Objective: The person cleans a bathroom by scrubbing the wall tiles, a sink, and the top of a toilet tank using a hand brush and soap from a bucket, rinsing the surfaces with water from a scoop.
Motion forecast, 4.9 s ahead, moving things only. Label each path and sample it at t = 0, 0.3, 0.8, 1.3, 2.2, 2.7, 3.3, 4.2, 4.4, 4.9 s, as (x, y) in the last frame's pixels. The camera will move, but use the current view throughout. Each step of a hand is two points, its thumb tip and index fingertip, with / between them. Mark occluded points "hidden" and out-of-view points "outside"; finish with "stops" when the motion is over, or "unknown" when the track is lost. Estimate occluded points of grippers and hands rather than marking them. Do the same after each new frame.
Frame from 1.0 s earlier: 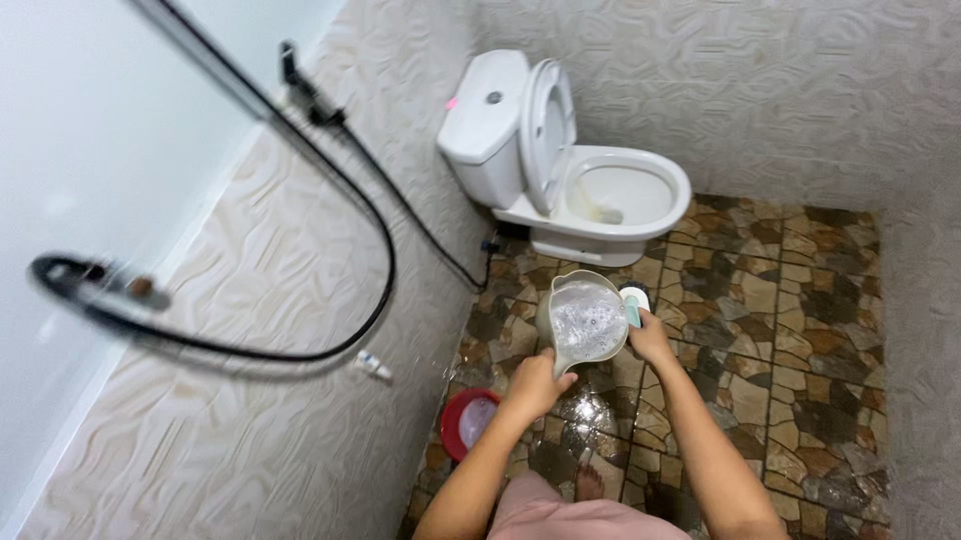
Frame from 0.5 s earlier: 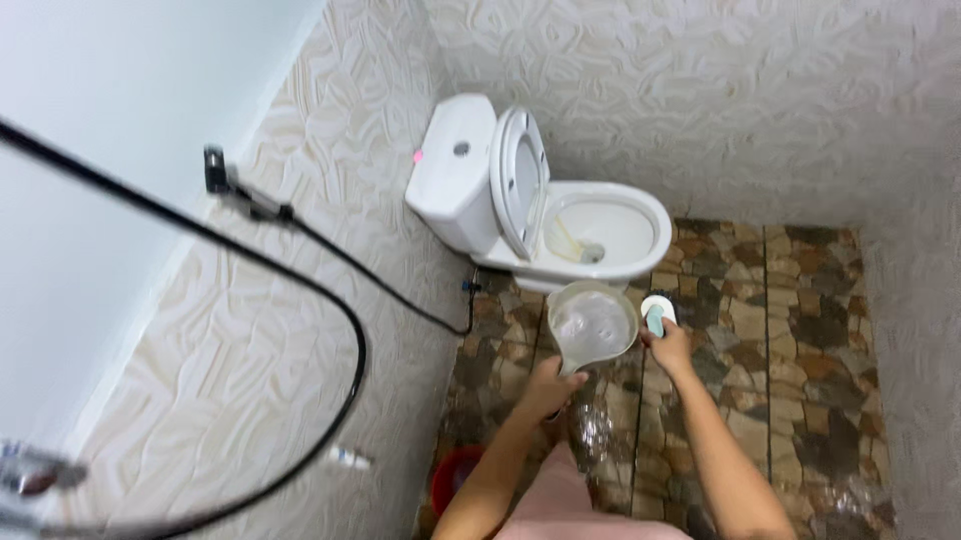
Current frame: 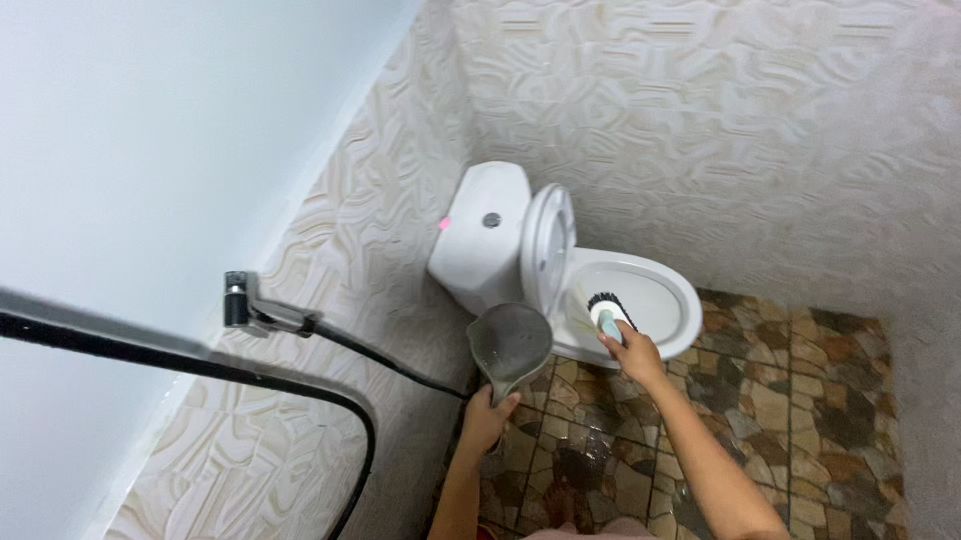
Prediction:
beige plastic water scoop: (509, 345) (468, 309) (465, 277) (455, 270) (409, 293) (407, 290) (422, 247) (446, 190) stops
white scrub brush with black bristles and mint handle: (608, 314) (536, 248) (466, 214) (462, 204) (377, 216) (356, 202) (401, 125) (427, 73) (447, 15) (449, 30)
left hand: (517, 395)/(510, 394) (485, 349)/(478, 358) (497, 300)/(490, 308) (497, 286)/(498, 292) (460, 321)/(456, 326) (457, 321)/(454, 325) (467, 280)/(466, 287) (484, 220)/(481, 229) stops
right hand: (600, 338)/(607, 330) (533, 259)/(539, 250) (464, 223)/(466, 208) (464, 218)/(472, 203) (372, 247)/(387, 232) (348, 235)/(368, 220) (398, 151)/(405, 136) (425, 92)/(434, 74) (440, 20)/(448, 18) (444, 35)/(452, 32)

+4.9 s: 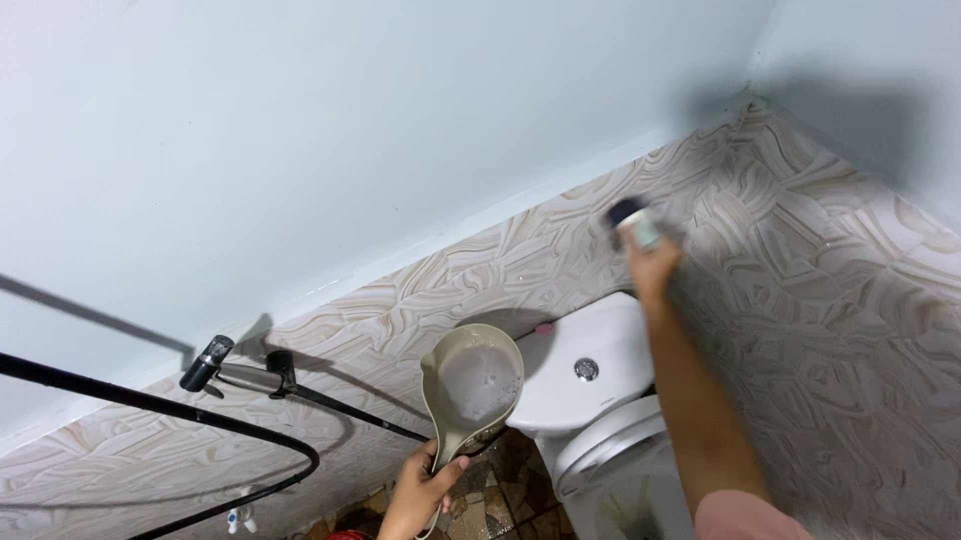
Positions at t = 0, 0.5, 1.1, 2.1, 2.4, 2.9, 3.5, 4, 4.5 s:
beige plastic water scoop: (473, 381) (495, 348) (532, 336) (533, 339) (529, 345) (526, 356) (514, 364) (503, 364) (506, 381)
white scrub brush with black bristles and mint handle: (634, 222) (646, 228) (652, 221) (653, 221) (661, 232) (666, 213) (596, 268) (570, 292) (634, 287)
left hand: (465, 461)/(462, 454) (483, 423)/(481, 420) (511, 404)/(508, 401) (510, 410)/(510, 398) (510, 417)/(509, 408) (508, 424)/(508, 416) (498, 434)/(498, 424) (490, 438)/(488, 429) (485, 452)/(485, 432)
right hand: (622, 225)/(638, 225) (645, 220)/(647, 234) (687, 188)/(686, 195) (689, 197)/(680, 202) (693, 212)/(686, 216) (701, 190)/(686, 201) (640, 244)/(610, 243) (610, 271)/(585, 277) (659, 272)/(643, 282)

